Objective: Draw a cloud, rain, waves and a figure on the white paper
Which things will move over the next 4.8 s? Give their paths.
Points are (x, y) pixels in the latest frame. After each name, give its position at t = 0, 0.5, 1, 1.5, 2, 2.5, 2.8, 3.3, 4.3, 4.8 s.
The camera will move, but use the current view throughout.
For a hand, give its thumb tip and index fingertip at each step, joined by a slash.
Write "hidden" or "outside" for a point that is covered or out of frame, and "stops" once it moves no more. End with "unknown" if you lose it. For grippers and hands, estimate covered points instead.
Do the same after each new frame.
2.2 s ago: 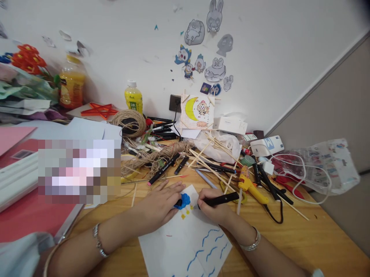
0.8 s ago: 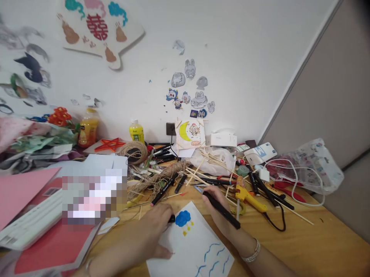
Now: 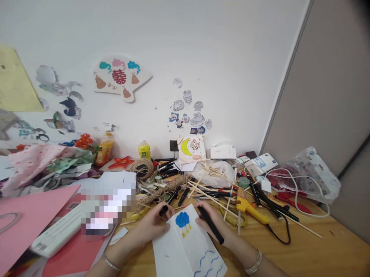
white paper with cloud and waves drawing: (188, 250) (194, 243) (198, 256) (198, 256) (198, 257) (198, 256) (198, 256) (198, 257) (191, 246) (191, 246)
black marker: (210, 225) (218, 213) (211, 211) (211, 214) (211, 213) (214, 211) (214, 211) (215, 209) (223, 208) (213, 214)
black marker cap: (164, 211) (163, 215) (171, 224) (172, 227) (172, 227) (172, 227) (172, 227) (172, 228) (168, 217) (164, 214)
left hand: (168, 227)/(170, 217) (165, 229)/(170, 214) (174, 232)/(173, 231) (173, 235)/(174, 235) (173, 234)/(174, 234) (173, 235)/(173, 236) (173, 235)/(172, 236) (173, 234)/(171, 236) (167, 222)/(171, 224) (167, 221)/(172, 218)
right hand: (197, 219)/(195, 209) (206, 201)/(204, 194) (194, 215)/(201, 220) (195, 219)/(201, 224) (194, 218)/(202, 225) (199, 214)/(204, 220) (200, 215)/(205, 221) (200, 213)/(205, 219) (205, 202)/(205, 203) (202, 208)/(201, 197)

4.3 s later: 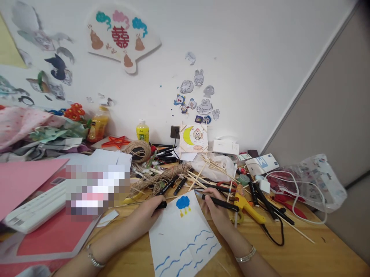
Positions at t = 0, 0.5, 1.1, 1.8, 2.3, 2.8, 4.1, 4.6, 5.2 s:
white paper with cloud and waves drawing: (183, 237) (184, 237) (187, 265) (191, 271) stops
black marker: (221, 203) (209, 207) (208, 215) (208, 220) (207, 219) (211, 219) (215, 218) (210, 218) (210, 219)
black marker cap: (162, 205) (158, 202) (173, 218) (176, 223) stops
left hand: (161, 210)/(164, 212) (161, 209)/(166, 207) (173, 226)/(173, 226) (174, 227)/(173, 229) stops
right hand: (203, 195)/(202, 196) (199, 200)/(199, 189) (187, 216)/(191, 225) (188, 222)/(191, 231) (188, 221)/(191, 231) (190, 223)/(194, 232) (196, 224)/(196, 231) (189, 219)/(190, 228) (191, 217)/(192, 228)

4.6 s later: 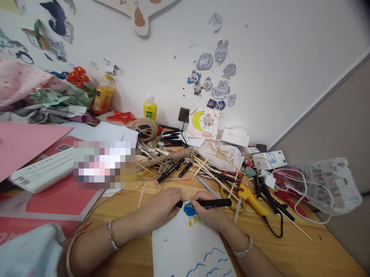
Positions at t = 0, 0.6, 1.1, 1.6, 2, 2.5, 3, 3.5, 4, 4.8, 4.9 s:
black marker: (213, 203) (213, 204) (214, 202) (216, 201) (216, 202) (219, 200) (220, 200) (222, 199) (219, 203) (221, 200) (221, 200)
right hand: (192, 201)/(192, 210) (194, 200)/(194, 209) (195, 199)/(195, 208) (197, 197)/(197, 205) (198, 198)/(198, 205) (201, 198)/(202, 206) (203, 199)/(203, 206) (204, 200)/(204, 207) (202, 206)/(202, 213) stops

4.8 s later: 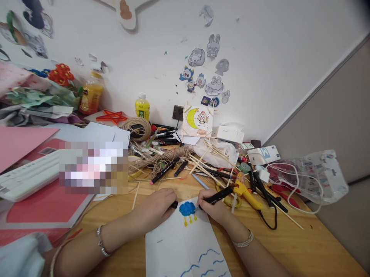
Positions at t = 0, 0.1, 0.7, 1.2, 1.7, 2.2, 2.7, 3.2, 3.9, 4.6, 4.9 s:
white paper with cloud and waves drawing: (185, 245) (185, 246) (185, 246) (186, 242) (183, 226) (174, 226) (182, 208) (178, 183) (182, 183) stops
black marker: (217, 197) (217, 197) (216, 197) (225, 190) (233, 189) (219, 193) (221, 192) (218, 189) (217, 192) stops
black marker cap: (174, 205) (174, 205) (174, 205) (171, 204) (163, 190) (163, 188) (152, 171) (143, 167) stops
left hand: (172, 206)/(172, 209) (172, 207)/(172, 209) (172, 207)/(172, 210) (167, 220)/(169, 210) (159, 202)/(163, 196) (160, 193)/(164, 192) (164, 181)/(159, 176) (153, 170)/(149, 168) stops
right hand: (200, 203)/(200, 209) (200, 203)/(200, 210) (201, 202)/(200, 208) (206, 187)/(205, 193) (215, 176)/(212, 182) (205, 178)/(203, 177) (204, 182)/(206, 173) (208, 175)/(207, 169) (206, 177)/(208, 172) (208, 176)/(211, 171) (208, 177)/(211, 171)

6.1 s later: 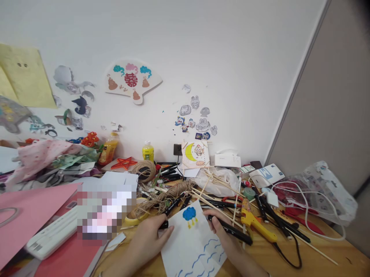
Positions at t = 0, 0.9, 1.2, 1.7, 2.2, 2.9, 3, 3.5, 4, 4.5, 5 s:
white paper with cloud and waves drawing: (194, 245) (193, 243) (193, 243) (193, 243) (193, 243) (193, 243) (193, 243) (193, 243) (193, 243) (194, 248) (192, 264)
black marker: (231, 230) (206, 252) (202, 252) (202, 266) (193, 234) (156, 195) (156, 194) (149, 190) stops
black marker cap: (164, 225) (183, 246) (176, 247) (174, 259) (173, 237) hidden hidden hidden hidden hidden hidden
light blue pen: (213, 220) (213, 220) (213, 220) (213, 220) (213, 220) (213, 220) (213, 220) (208, 211) (207, 208) (206, 214) (209, 221)
left hand: (170, 226)/(165, 232) (188, 256)/(182, 250) (188, 260)/(181, 250) (185, 274)/(180, 250) (181, 241)/(175, 239) (143, 205)/(147, 200) (145, 206)/(148, 198) (144, 208)/(146, 205) (150, 206)/(155, 202) (172, 239)/(175, 221) (178, 256)/(183, 230)
right hand: (212, 217)/(204, 216) (193, 263)/(185, 240) (200, 250)/(187, 248) (196, 261)/outside (206, 242)/(198, 224) (219, 223)/(213, 222) (219, 221)/(213, 220) (218, 211)/(213, 212) (215, 210)/(213, 215) (214, 216)/(205, 206) (211, 218)/(206, 215)

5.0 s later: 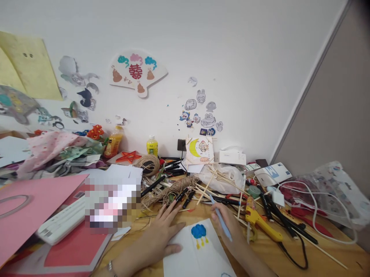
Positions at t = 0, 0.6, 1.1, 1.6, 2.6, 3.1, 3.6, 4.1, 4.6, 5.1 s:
light blue pen: (221, 219) (206, 237) (203, 240) (204, 241) (202, 238) (211, 229) (224, 221) (224, 213) (220, 214) (220, 214)
left hand: (181, 249)/(187, 224) (177, 233)/(181, 212) (177, 233)/(181, 213) (176, 234)/(180, 213) (176, 232)/(180, 215) (175, 232)/(182, 218) (183, 248)/(193, 233) (182, 247)/(192, 228) (182, 250)/(191, 231) (182, 250)/(190, 227)
right hand: (215, 214)/(210, 210) (207, 225)/(194, 219) (204, 225)/(193, 219) (204, 226)/(195, 218) (198, 226)/(191, 220) (216, 219)/(202, 205) (221, 214)/(213, 210) (219, 204)/(214, 207) (215, 204)/(209, 211) (218, 203)/(209, 212)

